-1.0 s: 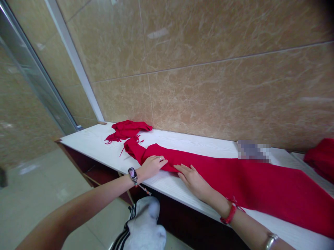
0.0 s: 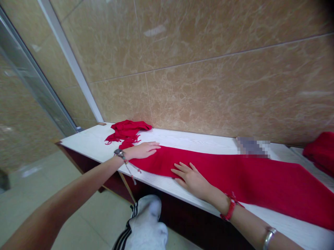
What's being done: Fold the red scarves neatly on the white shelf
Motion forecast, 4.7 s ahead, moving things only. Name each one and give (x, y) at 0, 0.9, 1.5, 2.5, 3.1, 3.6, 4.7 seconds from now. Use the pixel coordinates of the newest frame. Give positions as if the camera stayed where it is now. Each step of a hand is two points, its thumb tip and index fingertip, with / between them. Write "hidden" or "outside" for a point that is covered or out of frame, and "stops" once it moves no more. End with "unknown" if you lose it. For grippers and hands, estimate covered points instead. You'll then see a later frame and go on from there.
red fringed scarf: (215, 171) (189, 167) (190, 165) (197, 162) (198, 162) (203, 156) (254, 178)
left hand: (156, 152)/(161, 149) (177, 156)/(180, 149) (181, 154)/(177, 146) (193, 152)/(191, 152) (194, 151)/(191, 152) (207, 139)/(203, 142) (303, 163)/(293, 162)
right hand: (175, 179)/(171, 171) (195, 168)/(198, 156) (200, 188)/(196, 171) (191, 180)/(184, 172) (193, 178)/(193, 182) (212, 172)/(208, 172) outside

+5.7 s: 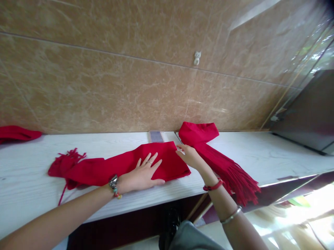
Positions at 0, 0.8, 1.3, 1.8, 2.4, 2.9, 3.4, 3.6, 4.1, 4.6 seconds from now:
red fringed scarf: (130, 160) (123, 167) (125, 164) (151, 171) (147, 172) (123, 161) (134, 159) (135, 158) (137, 159) (138, 160)
left hand: (164, 182)/(163, 161) (156, 185)/(158, 166) (155, 184)/(157, 168) (176, 142)/(175, 142) (172, 150)/(174, 144) (137, 182)/(146, 162) (125, 152)/(132, 152) (127, 153)/(132, 153) (129, 159)/(131, 161) (128, 164)/(129, 167)
right hand: (177, 151)/(175, 146) (170, 147)/(166, 143) (180, 150)/(178, 147) (181, 159)/(181, 153) (180, 160)/(176, 154) (153, 178)/(151, 162) (156, 167)/(151, 159) (160, 162)/(158, 158) (161, 161)/(159, 160) (155, 163)/(153, 166)

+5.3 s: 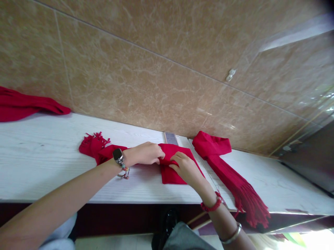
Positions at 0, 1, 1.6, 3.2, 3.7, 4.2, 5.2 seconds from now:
red fringed scarf: (166, 156) (165, 165) (166, 166) (158, 148) (155, 162) stops
left hand: (159, 161)/(158, 162) (165, 157)/(165, 161) (167, 160)/(167, 162) unknown
right hand: (171, 163)/(170, 164) (175, 164)/(175, 165) (175, 163)/(175, 164) (178, 177)/(175, 177) (179, 176)/(174, 175) (181, 176)/(176, 176) (173, 173)/(169, 173)

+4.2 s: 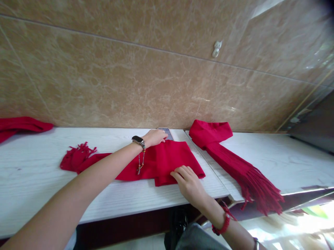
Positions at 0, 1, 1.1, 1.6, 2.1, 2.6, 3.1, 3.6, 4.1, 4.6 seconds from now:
red fringed scarf: (147, 162) (145, 164) (145, 172) (137, 156) (134, 161) (130, 162) (130, 160) (127, 163) (137, 171) (147, 164)
left hand: (164, 142)/(163, 142) (156, 147)/(157, 146) (157, 161)/(156, 157) (147, 176)/(153, 171) (145, 181)/(153, 181) (158, 179)/(158, 162) (159, 163)/(158, 150) unknown
right hand: (174, 176)/(169, 177) (165, 174)/(161, 174) (166, 173)/(162, 172) (172, 172)/(168, 173) (175, 180)/(172, 180) (177, 173)/(173, 160) (169, 154)/(168, 145) (172, 156)/(170, 150) (147, 163)/(145, 151) (121, 191)/(113, 176)

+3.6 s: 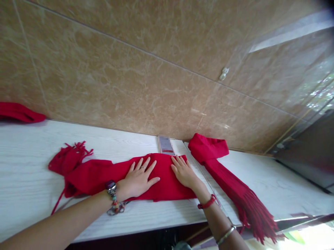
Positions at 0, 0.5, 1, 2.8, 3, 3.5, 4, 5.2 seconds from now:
red fringed scarf: (124, 170) (136, 181) (147, 174) (134, 170) (132, 170) (130, 173) (124, 173) (118, 170)
right hand: (173, 168)/(170, 161) (149, 174)/(148, 160) (117, 204)/(110, 184) (136, 192)/(129, 183) (126, 198)/(118, 189) (124, 197)/(118, 193) (127, 195)/(123, 191) (123, 188)/(117, 175)

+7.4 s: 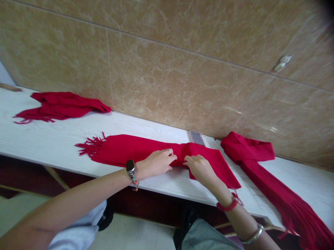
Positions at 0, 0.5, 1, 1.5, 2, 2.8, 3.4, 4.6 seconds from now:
red fringed scarf: (159, 147) (158, 147) (158, 150) (155, 151) (164, 156) (159, 154) (161, 155) (169, 156)
left hand: (171, 165)/(174, 162) (166, 159)/(171, 163) (175, 165)/(185, 162) (160, 169)/(176, 169) (155, 182)/(161, 166) (90, 158)/(103, 155) (94, 159)/(102, 157) (99, 152)/(102, 155)
right hand: (184, 163)/(187, 165) (186, 164)/(186, 164) (196, 167)/(191, 166) (196, 179)/(187, 171) (168, 177)/(162, 172) (144, 174)/(137, 169) (142, 171)/(136, 167) (144, 171)/(138, 169)

